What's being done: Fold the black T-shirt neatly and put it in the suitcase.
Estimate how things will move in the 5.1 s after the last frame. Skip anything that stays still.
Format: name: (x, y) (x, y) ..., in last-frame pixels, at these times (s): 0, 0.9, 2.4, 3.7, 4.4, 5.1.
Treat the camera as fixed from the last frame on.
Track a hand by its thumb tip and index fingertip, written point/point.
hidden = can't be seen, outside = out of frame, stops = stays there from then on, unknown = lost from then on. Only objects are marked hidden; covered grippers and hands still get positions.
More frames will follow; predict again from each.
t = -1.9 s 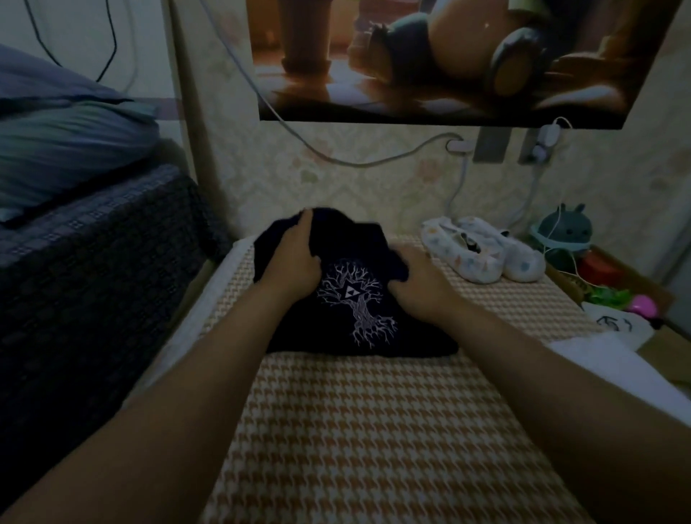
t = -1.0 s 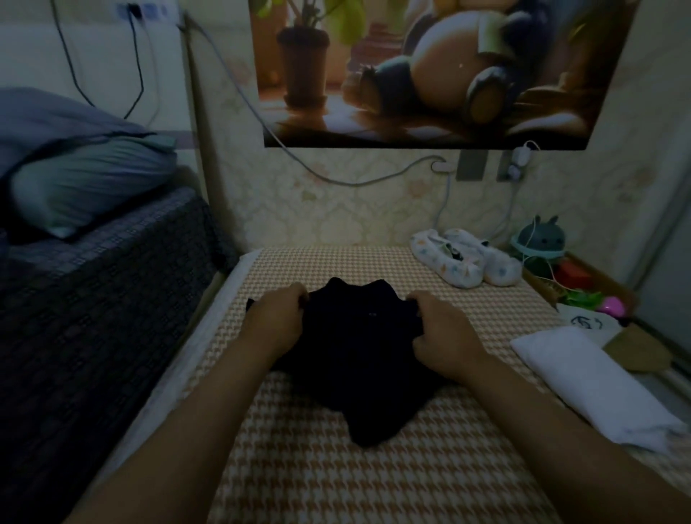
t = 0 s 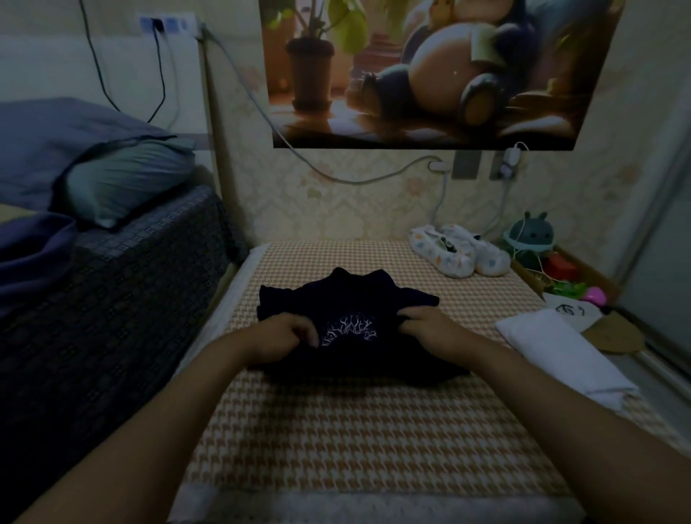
black T-shirt with tree print: (354, 333) (375, 381) (348, 355) (341, 344) (355, 357) (354, 357)
left hand: (297, 343)/(315, 348) (399, 351)/(402, 347) (318, 290)/(307, 285) (253, 290)/(244, 298) (289, 288)/(297, 279) (313, 275)/(314, 273)
right hand: (397, 326)/(389, 331) (441, 335)/(448, 326) (348, 285)/(344, 274) (323, 272)/(328, 273) (363, 284)/(365, 279) (373, 270)/(376, 275)

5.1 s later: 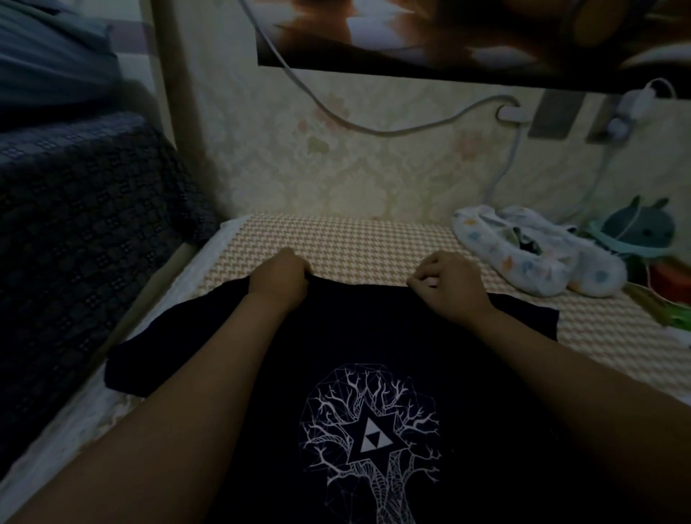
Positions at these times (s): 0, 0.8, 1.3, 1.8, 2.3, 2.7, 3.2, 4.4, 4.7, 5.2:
black T-shirt with tree print: (367, 427) (374, 416) (367, 419) (388, 404) (399, 446) outside outside (375, 360) (371, 348) (381, 360)
left hand: (308, 276)/(310, 273) (317, 283)/(312, 258) (296, 269)/(302, 237) (456, 315)/(442, 288) (453, 375)/(446, 316) outside unknown
right hand: (409, 277)/(412, 285) (393, 270)/(401, 245) (470, 296)/(458, 292) (551, 280)/(559, 281) (504, 383)/(491, 343) outside outside (485, 273)/(495, 243) (446, 421)/(429, 353) (494, 424)/(468, 400)

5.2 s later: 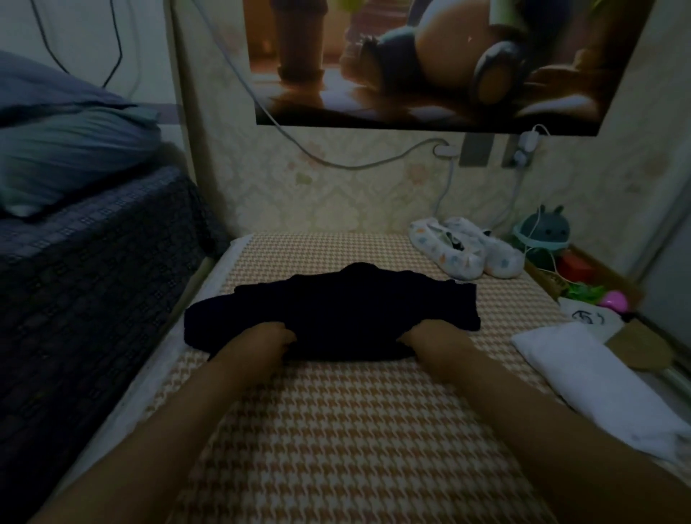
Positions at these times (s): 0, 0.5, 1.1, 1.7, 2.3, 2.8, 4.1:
black T-shirt with tree print: (345, 316) (346, 408) (325, 406) (329, 410) (352, 406) (348, 418) (368, 410)
left hand: (287, 344)/(296, 345) (286, 450)/(301, 445) (245, 323)/(259, 318) (230, 361)/(219, 372) (169, 380)/(177, 390) (327, 422)/(337, 379) (337, 332)/(345, 311)
right hand: (413, 348)/(402, 340) (430, 423)/(448, 439) (335, 351)/(327, 331) (317, 362)/(301, 337) (296, 423)/(296, 374) (443, 404)/(448, 389) (439, 327)/(442, 344)

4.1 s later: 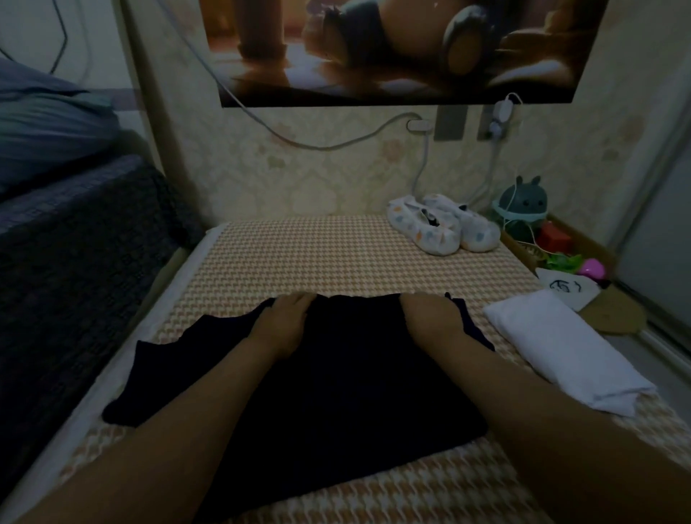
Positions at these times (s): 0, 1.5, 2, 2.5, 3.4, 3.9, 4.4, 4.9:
black T-shirt with tree print: (340, 389) (337, 386) (307, 365) (330, 371) (287, 398) (279, 403) (270, 386) (261, 391)
left hand: (307, 314)/(316, 293) (353, 310)/(354, 284) (441, 306)/(440, 296) (409, 286)/(414, 292) (258, 324)/(258, 324) (320, 367)/(313, 329) (327, 450)/(310, 416) (280, 399)/(297, 395)
right hand: (409, 303)/(413, 319) (434, 302)/(439, 278) (466, 315)/(468, 326) (436, 326)/(451, 328) (338, 380)/(334, 332) (326, 335)/(331, 303) (339, 362)/(329, 324) (318, 375)/(310, 338)

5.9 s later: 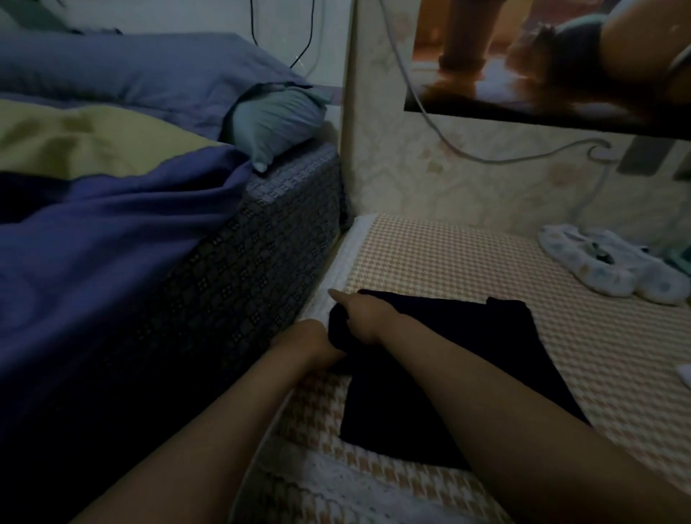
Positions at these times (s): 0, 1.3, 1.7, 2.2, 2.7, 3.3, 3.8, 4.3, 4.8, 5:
black T-shirt with tree print: (432, 378) (444, 388) (530, 385) (530, 393) (536, 391) (552, 393) (570, 402) (536, 375) (529, 370) (529, 368)
left hand: (352, 348)/(334, 349) (390, 378)/(376, 379) (523, 366)/(498, 355) (525, 383)/(516, 351) (542, 421)/(509, 357) (529, 479)/(528, 405) (513, 377)/(523, 392) (548, 429)/(547, 376) (502, 417)/(498, 351) (499, 402)/(493, 374)
right hand: (348, 319)/(334, 291) (391, 319)/(371, 308) (509, 314)/(488, 294) (540, 362)/(536, 344) (554, 375)/(545, 337) (586, 480)/(564, 409) (598, 407)/(593, 407) (559, 367)/(573, 341) (541, 421)/(538, 352) (546, 416)/(534, 384)

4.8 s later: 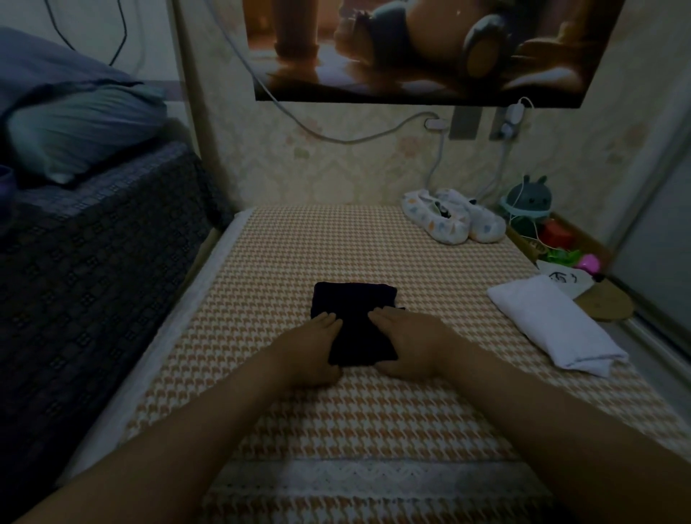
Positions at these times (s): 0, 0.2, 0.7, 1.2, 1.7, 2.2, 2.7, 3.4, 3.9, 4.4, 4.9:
black T-shirt with tree print: (355, 322) (355, 320) (351, 321) (348, 323) (362, 348) (417, 335) (526, 332) (507, 343) (535, 337) stops
folded white garment: (555, 322) (555, 322) (555, 322) (555, 322) (555, 322) (555, 322) (555, 322) (555, 322) (556, 313) (538, 330) (575, 333)
left hand: (344, 367)/(341, 312) (337, 356)/(337, 333) (320, 301)/(307, 278) (346, 316)/(330, 297) (354, 307)/(330, 331) (418, 282)/(409, 277) (496, 284)/(489, 257) (508, 313)/(504, 304) (593, 320)/(577, 298) (557, 294)/(520, 281) (626, 288)/(611, 271)
right hand: (371, 361)/(369, 305) (376, 356)/(372, 332) (381, 299)/(389, 279) (362, 312)/(358, 290) (364, 341)/(379, 337) (409, 347)/(424, 288) (513, 318)/(515, 297) (518, 340)/(519, 318) (587, 335)/(581, 329) (552, 322)/(572, 296) (609, 315)/(637, 297)

